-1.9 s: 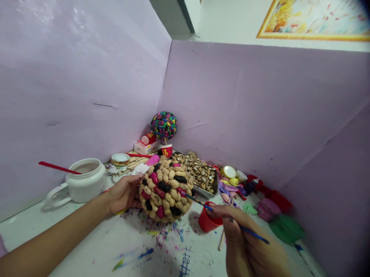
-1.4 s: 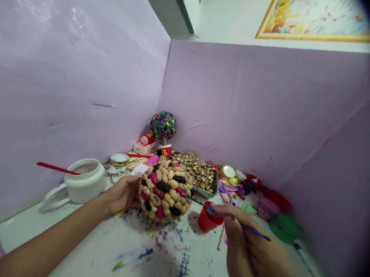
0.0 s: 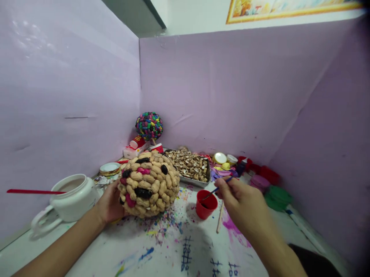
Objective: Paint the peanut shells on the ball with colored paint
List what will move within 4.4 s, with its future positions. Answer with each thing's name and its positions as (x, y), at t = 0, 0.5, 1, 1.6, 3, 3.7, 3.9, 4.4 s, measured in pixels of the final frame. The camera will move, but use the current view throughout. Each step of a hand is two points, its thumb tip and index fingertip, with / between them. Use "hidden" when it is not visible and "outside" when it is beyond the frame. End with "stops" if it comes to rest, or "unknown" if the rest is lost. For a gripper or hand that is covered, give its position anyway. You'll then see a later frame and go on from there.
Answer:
peanut-shell ball with pink and black spots: (149, 185) (153, 190) (155, 193) (154, 192) hidden (153, 191) stops
thin blue paintbrush: (217, 190) (211, 194) (235, 182) (224, 185) (217, 187) stops
left hand: (133, 182)/(143, 180) (137, 183)/(146, 182) (137, 186)/(146, 184) (137, 188)/(146, 186) unknown
right hand: (217, 178)/(221, 197) (210, 187)/(215, 203) (237, 173)/(226, 180) (229, 177)/(217, 185) (222, 180)/(212, 187) stops

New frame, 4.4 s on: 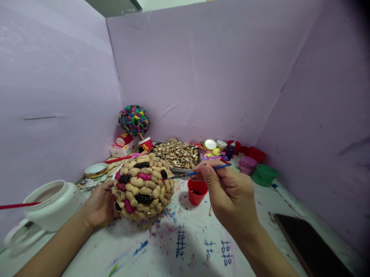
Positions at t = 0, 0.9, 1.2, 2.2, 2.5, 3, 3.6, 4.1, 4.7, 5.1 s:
thin blue paintbrush: (198, 172) (199, 172) (200, 172) (197, 175) (198, 173) (197, 174) (198, 173) (199, 174) (187, 179) (180, 179)
right hand: (202, 165)/(194, 173) (203, 166)/(194, 173) (203, 166)/(194, 173) (201, 165)/(193, 173) (202, 165)/(193, 172) (202, 166)/(194, 174) (202, 166)/(192, 173) (203, 166)/(195, 175) (178, 193)/(177, 168) (165, 200)/(170, 172)

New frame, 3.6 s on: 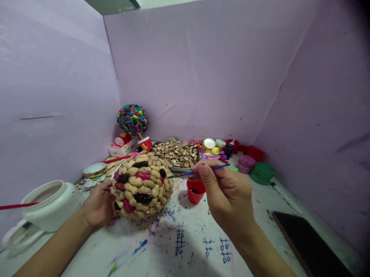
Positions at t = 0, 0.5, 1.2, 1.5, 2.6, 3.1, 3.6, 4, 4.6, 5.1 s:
peanut-shell ball with pink and black spots: (142, 186) (142, 186) (142, 185) (142, 185) (148, 182) (147, 183) (145, 182) (145, 184) (146, 189) (148, 192)
thin blue paintbrush: (197, 172) (198, 173) (186, 178) (179, 179) (182, 178) (187, 169) (211, 169) (200, 180) (199, 178) (204, 176)
left hand: (123, 186)/(135, 181) (123, 185)/(135, 181) (123, 185)/(136, 181) (125, 184)/(137, 179) (120, 184)/(132, 176) (119, 183)/(128, 181) (117, 182)/(130, 174) (116, 185)/(130, 172) (117, 186)/(131, 172) (117, 190)/(131, 171)
right hand: (201, 166)/(191, 172) (201, 165)/(194, 175) (177, 192)/(176, 168) (164, 199)/(169, 171) (168, 192)/(175, 172) (175, 183)/(179, 165) (209, 161)/(211, 174) (197, 177)/(203, 192) (196, 174)/(203, 190) (199, 169)/(207, 186)

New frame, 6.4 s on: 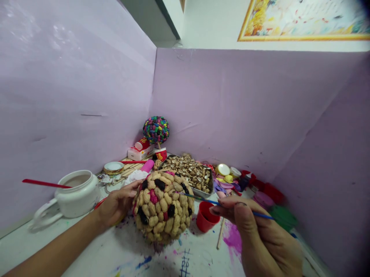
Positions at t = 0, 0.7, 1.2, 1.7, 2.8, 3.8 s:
peanut-shell ball with pink and black spots: (164, 206) (164, 206) (164, 206) (164, 206) (160, 198) (162, 198)
thin blue paintbrush: (224, 205) (219, 205) (220, 205) (220, 204) (196, 195) (216, 207)
left hand: (138, 195)/(150, 181) (138, 194)/(151, 180) (138, 194)/(151, 180) (139, 194)/(151, 179) (136, 192)/(143, 177) (137, 193)/(145, 177)
right hand: (235, 205)/(220, 202) (227, 206)/(212, 205) (228, 203)/(212, 205) (228, 203)/(213, 203) (182, 216)/(186, 193) (213, 200)/(220, 220)

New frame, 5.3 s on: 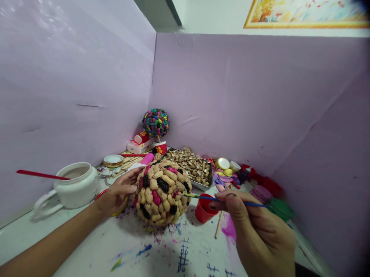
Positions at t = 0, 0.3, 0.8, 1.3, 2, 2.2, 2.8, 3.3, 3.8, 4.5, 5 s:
right hand: (226, 195)/(215, 197) (227, 191)/(218, 190) (225, 192)/(216, 195) (226, 193)/(215, 197) (225, 192)/(217, 198) (226, 193)/(216, 201) (222, 196)/(213, 199) (222, 195)/(213, 201) (217, 205)/(209, 204) (221, 199)/(213, 199) (220, 200)/(211, 203)

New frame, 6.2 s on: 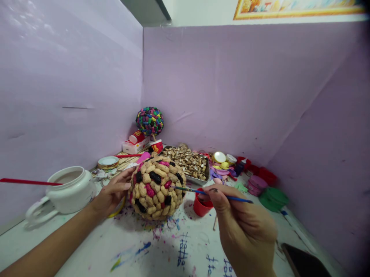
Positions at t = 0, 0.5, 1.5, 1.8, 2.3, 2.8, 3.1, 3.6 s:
thin blue paintbrush: (212, 195) (212, 194) (230, 183) (216, 194) (196, 199) (201, 196) (214, 191) (218, 190)
left hand: (133, 184)/(138, 169) (133, 184)/(139, 169) (126, 180)/(139, 164) stops
right hand: (211, 191)/(205, 194) (213, 189)/(206, 192) (231, 174)/(227, 183) (219, 189)/(210, 190) (196, 198)/(188, 196) (199, 196)/(190, 195) (218, 188)/(207, 188) (214, 177)/(222, 198)

